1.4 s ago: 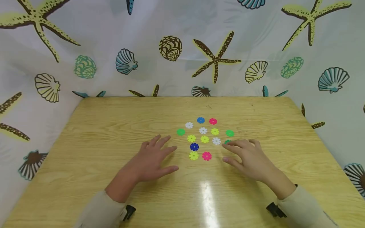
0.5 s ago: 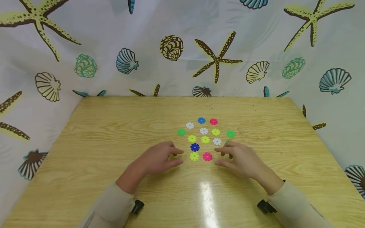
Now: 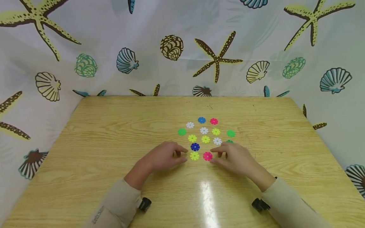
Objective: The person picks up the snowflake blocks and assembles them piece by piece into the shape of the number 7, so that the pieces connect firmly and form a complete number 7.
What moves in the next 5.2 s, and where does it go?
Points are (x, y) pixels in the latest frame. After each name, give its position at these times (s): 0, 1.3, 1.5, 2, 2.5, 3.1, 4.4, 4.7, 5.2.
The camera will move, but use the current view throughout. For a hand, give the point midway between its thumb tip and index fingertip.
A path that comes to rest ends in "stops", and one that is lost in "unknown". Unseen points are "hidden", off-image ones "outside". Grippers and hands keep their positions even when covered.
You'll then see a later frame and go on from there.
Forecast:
yellow snowflake block: (194, 156) (196, 155) (196, 156) (196, 155) (197, 157) (195, 150) (196, 146) (196, 145) (198, 143)
pink snowflake block: (208, 156) (208, 156) (208, 156) (208, 155) (208, 156) (206, 155) (204, 148) (204, 146) (203, 142)
left hand: (178, 152) (185, 152) (185, 152) (184, 152) (186, 151) (184, 144) (184, 141) (185, 140) (186, 138)
right hand: (198, 152) (196, 152) (196, 152) (196, 151) (197, 151) (194, 148) (194, 144) (193, 143) (193, 140)

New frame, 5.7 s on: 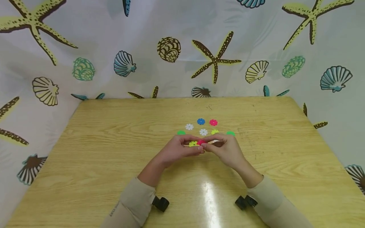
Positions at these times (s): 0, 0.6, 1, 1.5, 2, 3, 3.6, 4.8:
dark green snowflake block: hidden hidden (229, 146) (229, 146) (229, 145) (230, 144) (228, 143) (220, 142)
right hand: (191, 140) (195, 136) (204, 132) (211, 135) (215, 140) (215, 141) (214, 139) (208, 136)

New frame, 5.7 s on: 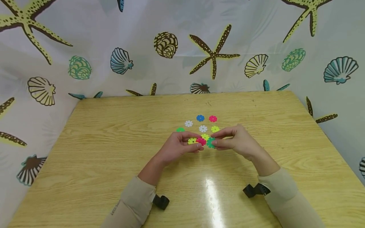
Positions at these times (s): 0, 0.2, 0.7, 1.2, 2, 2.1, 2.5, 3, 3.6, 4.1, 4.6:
yellow snowflake block: (192, 141) (193, 141) (193, 142) (193, 142) (190, 146) (190, 146) (188, 144) (187, 144) (186, 142) stops
pink snowflake block: (201, 142) (201, 142) (201, 143) (202, 144) (198, 145) (197, 146) (195, 144) (194, 144) (193, 143) stops
dark green snowflake block: (212, 142) (211, 143) (210, 145) (208, 145) (205, 145) (205, 145) (203, 143) (202, 144) (201, 143) stops
left hand: (190, 139) (190, 139) (190, 139) (191, 139) (196, 142) (197, 142) (195, 140) (194, 141) (193, 140) stops

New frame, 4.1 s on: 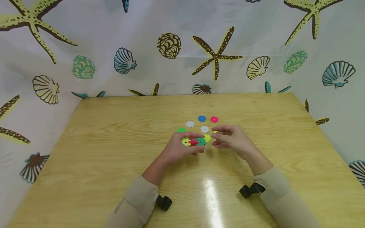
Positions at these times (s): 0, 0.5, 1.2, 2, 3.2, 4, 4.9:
white snowflake block: (219, 140) (219, 140) (219, 140) (217, 140) (217, 139) (217, 135) (212, 138)
right hand: (200, 131) (204, 131) (205, 136) (204, 137) (204, 135) (205, 131) (201, 134)

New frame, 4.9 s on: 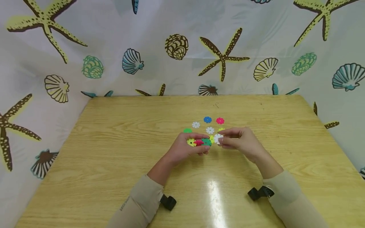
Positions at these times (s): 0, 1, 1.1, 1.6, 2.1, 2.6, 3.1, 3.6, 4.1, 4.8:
right hand: (206, 135) (203, 137) (203, 138) (204, 139) (204, 139) (202, 141) (201, 141) (202, 136) (205, 131) (209, 128)

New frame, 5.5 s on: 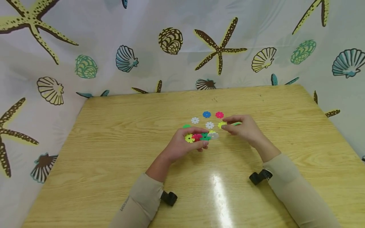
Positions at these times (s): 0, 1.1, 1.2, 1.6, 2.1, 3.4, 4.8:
light green snowflake block: (237, 125) (238, 126) (238, 126) (237, 126) (238, 126) (232, 124) (223, 127)
right hand: (209, 123) (222, 124) (222, 124) (222, 124) (222, 125) (217, 123) (210, 125)

